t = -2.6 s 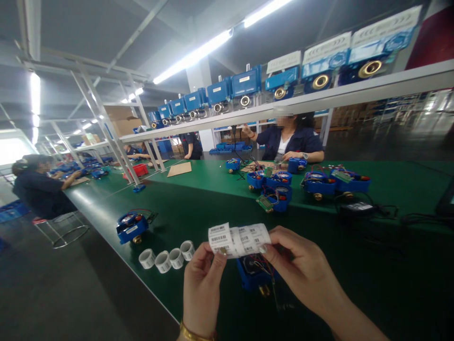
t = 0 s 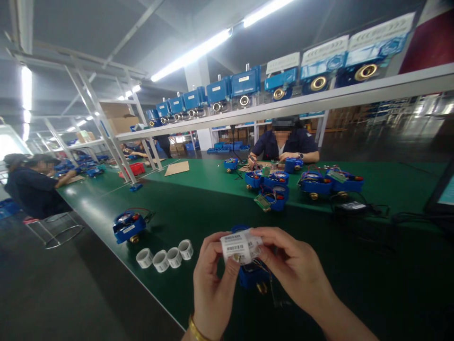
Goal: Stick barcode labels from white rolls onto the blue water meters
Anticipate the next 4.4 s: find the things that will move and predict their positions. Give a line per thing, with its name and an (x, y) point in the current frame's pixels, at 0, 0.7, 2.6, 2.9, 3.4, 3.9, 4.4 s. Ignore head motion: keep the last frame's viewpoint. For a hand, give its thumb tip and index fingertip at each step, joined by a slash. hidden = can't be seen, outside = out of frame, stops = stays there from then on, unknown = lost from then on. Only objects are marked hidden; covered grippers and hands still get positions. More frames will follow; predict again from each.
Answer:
white barcode label roll: (239, 246) (239, 253) (235, 253) (227, 250) (211, 241) (216, 269) (216, 267)
blue water meter: (253, 273) (253, 273) (253, 273) (253, 273) (253, 273) (253, 273) (262, 256)
small white barcode label: hidden hidden hidden (249, 253) (261, 230) (271, 334) (286, 269)
left hand: (235, 258)/(235, 248) (238, 258)/(243, 250) (229, 273)/(233, 273) (223, 264)/(227, 263) (211, 255)/(213, 255) (229, 266)/(216, 251) (248, 253)/(240, 250)
right hand: (261, 247)/(252, 235) (261, 248)/(254, 245) (251, 259)/(251, 255) (243, 251)/(245, 254) (264, 233)/(266, 235) (277, 318)/(280, 322) (299, 272)/(296, 274)

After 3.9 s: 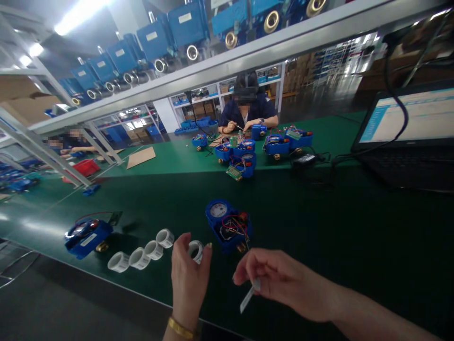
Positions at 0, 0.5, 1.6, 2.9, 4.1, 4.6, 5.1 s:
blue water meter: (228, 225) (235, 227) (236, 224) (236, 236) stops
small white barcode label: (248, 298) (257, 231) (242, 229) (244, 251) hidden hidden hidden
green wired circuit board: (262, 251) (262, 251) (262, 251) (262, 251) (267, 263) (272, 267) (268, 267)
left hand: (207, 246)/(192, 236) (223, 227)/(217, 226) (223, 224)/(226, 224) (226, 239)/(217, 233) (268, 272)/(267, 297) (267, 275)/(273, 297) (266, 276)/(271, 298)
right hand: (251, 282)/(255, 283) (268, 229)/(266, 232) (251, 221)/(249, 225) (293, 221)/(290, 223) (292, 242)/(276, 244) unknown

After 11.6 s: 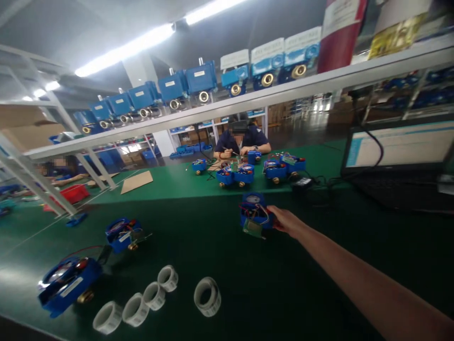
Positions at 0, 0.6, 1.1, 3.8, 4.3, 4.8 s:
white barcode label roll: (168, 278) (168, 278) (168, 278) (168, 278) (170, 284) (196, 283)
blue water meter: (255, 213) (268, 240) (267, 234) stops
right hand: (265, 206)/(264, 213) (289, 230)/(281, 236) (305, 259)/(299, 248) unknown

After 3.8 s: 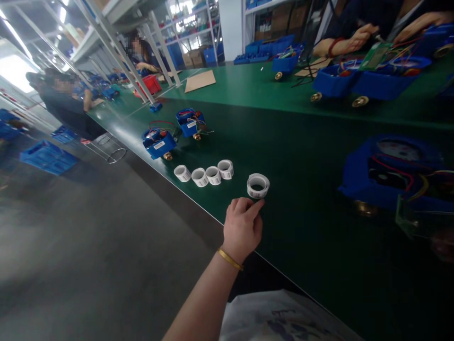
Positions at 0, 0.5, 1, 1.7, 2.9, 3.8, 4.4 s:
white barcode label roll: (226, 169) (225, 168) (262, 173) (330, 179) (338, 182) (332, 178) (349, 178)
left hand: (257, 215)/(265, 201) (227, 185)/(233, 174) (263, 175)/(262, 168) (326, 192)/(319, 186) (345, 193)/(331, 187) (339, 190)/(325, 183) (345, 189)/(330, 186)

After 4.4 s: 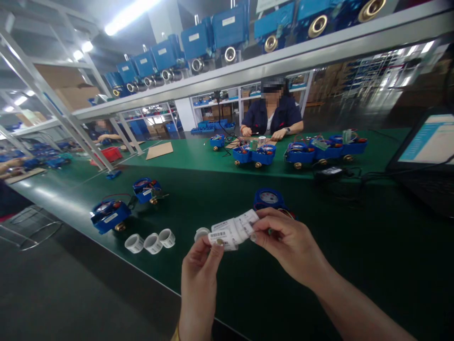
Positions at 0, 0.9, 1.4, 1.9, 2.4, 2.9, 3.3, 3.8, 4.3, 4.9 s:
white barcode label roll: (231, 231) (232, 231) (233, 228) (231, 230) (232, 236) (231, 233) (232, 233) (230, 235) (184, 224) (199, 221)
small white barcode label: hidden hidden hidden hidden hidden hidden (252, 227) (252, 221) (275, 205) (326, 234)
left hand: (222, 241)/(221, 239) (225, 242)/(225, 238) (223, 240)/(222, 237) (230, 240)/(232, 234) (235, 244)/(235, 237) (232, 242)/(232, 239) (231, 248)/(235, 246) (224, 249)/(232, 249) (181, 226)/(184, 222) (260, 225)/(277, 218)
right hand: (252, 233)/(251, 236) (254, 232)/(254, 238) (259, 227)/(259, 234) (258, 229)/(252, 217) (258, 229)/(254, 231) (258, 228)/(253, 232) (257, 228)/(256, 232) (254, 220)/(255, 223) (281, 206)/(282, 206) (336, 235)/(325, 233)

